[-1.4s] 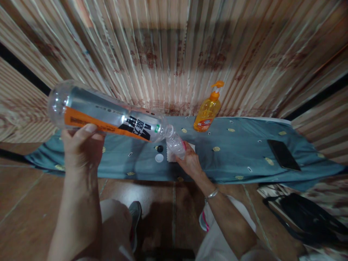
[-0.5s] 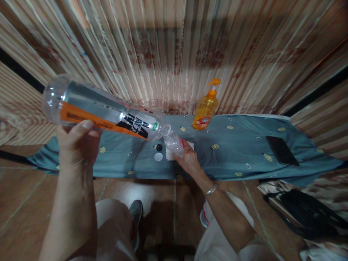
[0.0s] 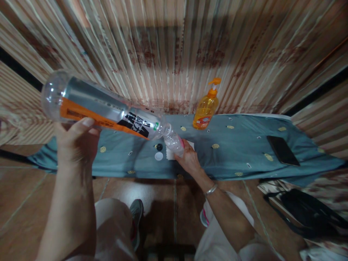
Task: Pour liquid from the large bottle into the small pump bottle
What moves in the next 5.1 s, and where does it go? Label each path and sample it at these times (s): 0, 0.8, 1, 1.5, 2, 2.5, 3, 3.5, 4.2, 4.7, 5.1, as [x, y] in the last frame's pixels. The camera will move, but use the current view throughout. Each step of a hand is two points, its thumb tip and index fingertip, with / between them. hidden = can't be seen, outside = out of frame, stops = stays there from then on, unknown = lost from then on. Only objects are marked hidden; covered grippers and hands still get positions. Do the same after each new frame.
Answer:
large clear bottle with orange and silver label: [104, 108] [105, 106] [105, 106] [105, 104] [105, 103] [106, 102] [107, 100] [108, 97] [111, 94] [113, 92] [116, 90]
left hand: [99, 118]/[51, 78] [99, 117]/[48, 75] [100, 116]/[49, 73] [102, 115]/[46, 71] [102, 114]/[41, 63] [104, 113]/[48, 60] [105, 112]/[52, 58] [109, 106]/[50, 48] [114, 101]/[77, 59] [119, 101]/[60, 38] [121, 100]/[65, 35]

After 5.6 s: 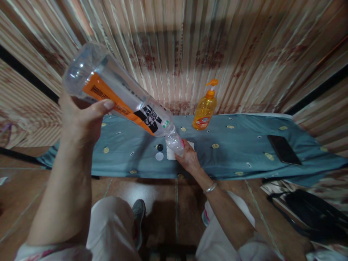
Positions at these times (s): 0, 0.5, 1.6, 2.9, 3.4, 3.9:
large clear bottle with orange and silver label: [118, 94] hidden [126, 134] [156, 148] [139, 130] [142, 131]
small clear bottle with pink label: [175, 142] [175, 142] [177, 140] [181, 140] stops

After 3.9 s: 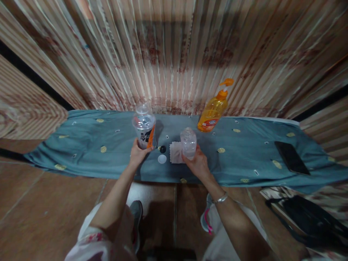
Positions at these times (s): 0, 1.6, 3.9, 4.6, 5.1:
black pump cap: [163, 149] [163, 149] [183, 142] [191, 131] [191, 130]
left hand: [151, 143]/[144, 139] [189, 158]/[179, 139] unknown
right hand: [183, 155]/[190, 144] [176, 156]/[182, 144] [170, 150]/[166, 139] [189, 137]/[181, 134] [181, 138]/[187, 129]

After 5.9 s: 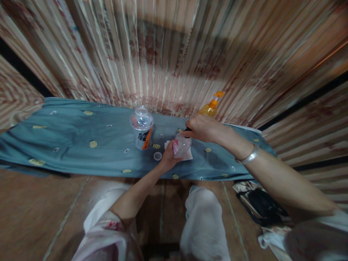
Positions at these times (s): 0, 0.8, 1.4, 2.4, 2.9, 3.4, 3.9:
right hand: [184, 135]/[188, 132] [184, 134]/[185, 131] [185, 137]/[179, 127] [182, 135]/[182, 127] [184, 137]/[180, 126] [185, 136]/[183, 127] [189, 129]/[188, 122]

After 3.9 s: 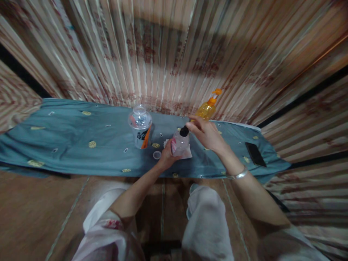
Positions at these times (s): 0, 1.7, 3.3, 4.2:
small clear bottle with pink label: [180, 144] [183, 140] [180, 138] [187, 135]
black pump cap: [184, 130] [186, 125] [182, 118] [188, 116]
white paper tissue: [186, 154] [198, 140] [195, 138] [188, 164]
left hand: [183, 150]/[176, 139] [188, 157]/[180, 138] [188, 149]/[178, 136] [194, 148]/[185, 135]
right hand: [187, 127]/[186, 121] [199, 131]/[188, 128] [193, 146]/[191, 133] [190, 153]/[188, 152]

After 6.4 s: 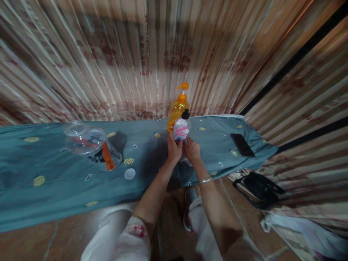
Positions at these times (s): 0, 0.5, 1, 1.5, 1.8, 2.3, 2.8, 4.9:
large clear bottle with orange and silver label: [95, 147] [95, 147] [95, 147] [95, 147] [95, 147] [95, 147] [95, 147] [103, 146]
white round bottle cap: [130, 174] [130, 174] [130, 174] [130, 174] [130, 174] [130, 174] [130, 174] [82, 134]
white paper tissue: [185, 159] [185, 158] [185, 156] [187, 158] [176, 162] [159, 168] [150, 170] [126, 189]
left hand: [181, 141]/[173, 131] [180, 137]/[173, 131] [181, 135]/[175, 128] [178, 139]/[170, 130] [164, 155]/[155, 142] [130, 176]/[124, 165] [134, 175]/[130, 168] [113, 157]/[88, 144]
right hand: [185, 142]/[184, 140] [186, 143]/[186, 140] [184, 141]/[184, 138] [184, 144]/[185, 143] [173, 149]/[174, 145] [159, 156]/[158, 154] [151, 162]/[150, 153] [78, 142]/[73, 134]

